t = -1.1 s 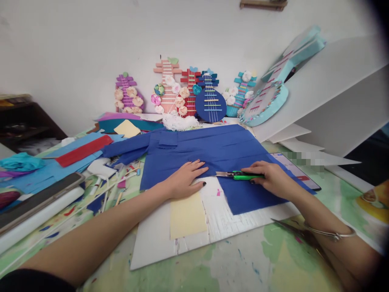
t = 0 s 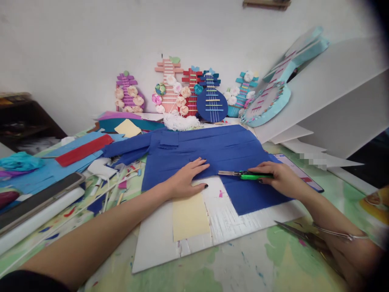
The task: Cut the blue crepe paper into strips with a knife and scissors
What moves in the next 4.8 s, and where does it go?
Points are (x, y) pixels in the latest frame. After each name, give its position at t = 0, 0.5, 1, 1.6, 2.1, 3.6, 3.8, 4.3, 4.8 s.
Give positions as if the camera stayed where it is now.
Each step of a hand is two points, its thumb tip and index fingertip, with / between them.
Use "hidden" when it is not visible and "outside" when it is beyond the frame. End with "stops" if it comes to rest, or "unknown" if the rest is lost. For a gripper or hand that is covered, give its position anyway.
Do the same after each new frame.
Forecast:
green utility knife: (248, 175) (244, 175) (243, 175) (239, 175) (240, 178) (243, 178) (244, 179) (243, 178) (239, 179)
right hand: (261, 178)/(246, 171) (259, 177)/(242, 169) (256, 176)/(240, 170) (252, 176)/(236, 170) (255, 179)/(238, 174) (258, 180)/(240, 174) (260, 180)/(243, 175) (258, 179)/(242, 172) (253, 180)/(236, 174)

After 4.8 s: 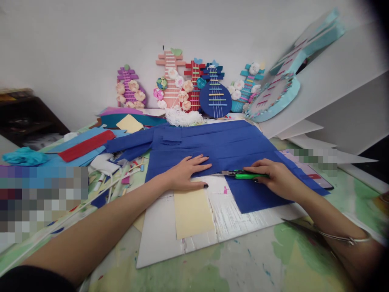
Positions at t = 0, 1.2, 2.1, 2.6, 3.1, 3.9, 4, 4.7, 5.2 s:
green utility knife: (244, 175) (244, 177) (243, 178) (240, 177) (242, 178) (243, 180) (247, 178) (262, 211) (263, 213)
right hand: (258, 177)/(241, 170) (261, 177)/(242, 172) (261, 179)/(241, 172) (255, 179)/(237, 171) (258, 179)/(239, 172) (259, 181)/(240, 175) (262, 179)/(245, 172) (287, 208)/(259, 211) (287, 209)/(260, 212)

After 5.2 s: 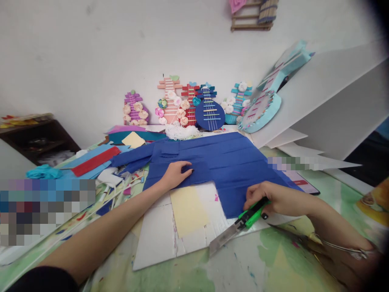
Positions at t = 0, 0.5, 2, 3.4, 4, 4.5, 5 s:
green utility knife: (249, 217) (250, 215) (232, 184) (236, 197) (256, 201) (289, 210) (294, 196)
pale yellow rectangular card: (188, 211) (188, 211) (188, 211) (188, 211) (188, 211) (189, 214) (186, 220)
small blue crepe paper piece: (196, 172) (197, 168) (194, 164) (167, 142) (164, 147) stops
left hand: (192, 170)/(193, 166) (197, 156)/(196, 155) (192, 157)/(189, 156) (164, 131)/(163, 130) (178, 136)/(176, 131) (179, 212)/(190, 186) (178, 257)/(195, 209)
right hand: (270, 213)/(245, 217) (272, 213)/(246, 216) (245, 187)/(229, 180) (253, 198)/(232, 194) (275, 198)/(251, 198) (321, 205)/(287, 207) (307, 202)/(298, 195)

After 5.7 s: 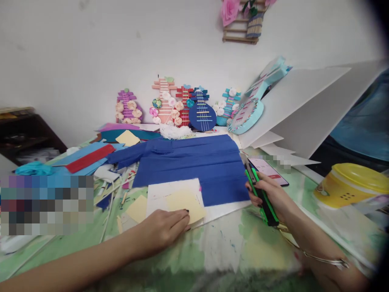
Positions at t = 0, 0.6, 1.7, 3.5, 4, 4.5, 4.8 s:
green utility knife: (260, 191) (225, 198) (244, 175) (239, 179) (265, 170) (261, 171) (266, 178)
pale yellow rectangular card: (185, 206) (184, 210) hidden (214, 191) stops
large blue crepe paper sheet: (197, 163) (197, 163) (197, 163) (188, 165) stops
left hand: (187, 230)/(196, 220) (159, 231)/(177, 224) unknown
right hand: (253, 186)/(252, 179) (224, 203)/(227, 207) (238, 182)/(239, 180) (235, 186)/(233, 183) (252, 163)/(250, 162) (261, 157)/(253, 155) (243, 171)/(251, 169)

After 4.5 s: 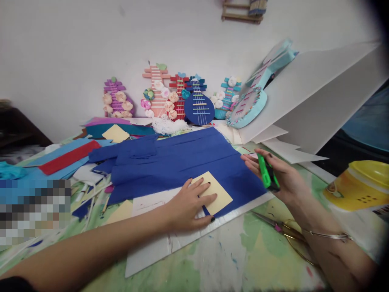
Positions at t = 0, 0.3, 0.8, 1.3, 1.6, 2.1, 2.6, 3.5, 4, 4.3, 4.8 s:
green utility knife: (267, 171) (273, 180) (223, 196) (233, 187) (228, 186) (228, 188) stops
left hand: (210, 220)/(217, 198) (211, 222)/(219, 207) (193, 193)/(195, 187) (199, 199)/(202, 188) (201, 198)/(203, 181) (202, 208)/(200, 175) (201, 209)/(201, 178) (201, 208)/(202, 183) stops
right hand: (267, 155)/(257, 152) (245, 172)/(255, 168) (213, 211)/(213, 188) (219, 187)/(227, 178) (216, 189)/(225, 176) (218, 187)/(223, 178) (219, 189)/(222, 181) stops

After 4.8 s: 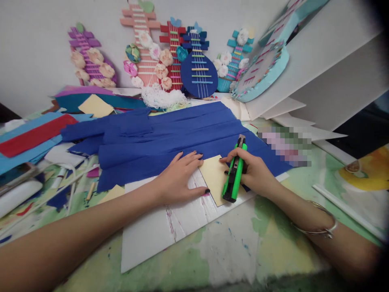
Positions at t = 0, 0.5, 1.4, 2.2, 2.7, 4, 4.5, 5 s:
green utility knife: (235, 170) (234, 171) (326, 139) (264, 152) (260, 157) (259, 160) stops
pale yellow rectangular card: (220, 179) (220, 180) (228, 180) stops
left hand: (207, 190)/(206, 165) (209, 189)/(208, 163) (235, 199)/(223, 179) (231, 196)/(227, 173) stops
right hand: (227, 173)/(228, 163) (228, 172)/(228, 164) (292, 127)/(267, 131) (234, 152)/(231, 146) (231, 156)/(230, 149) (232, 158)/(229, 151) stops

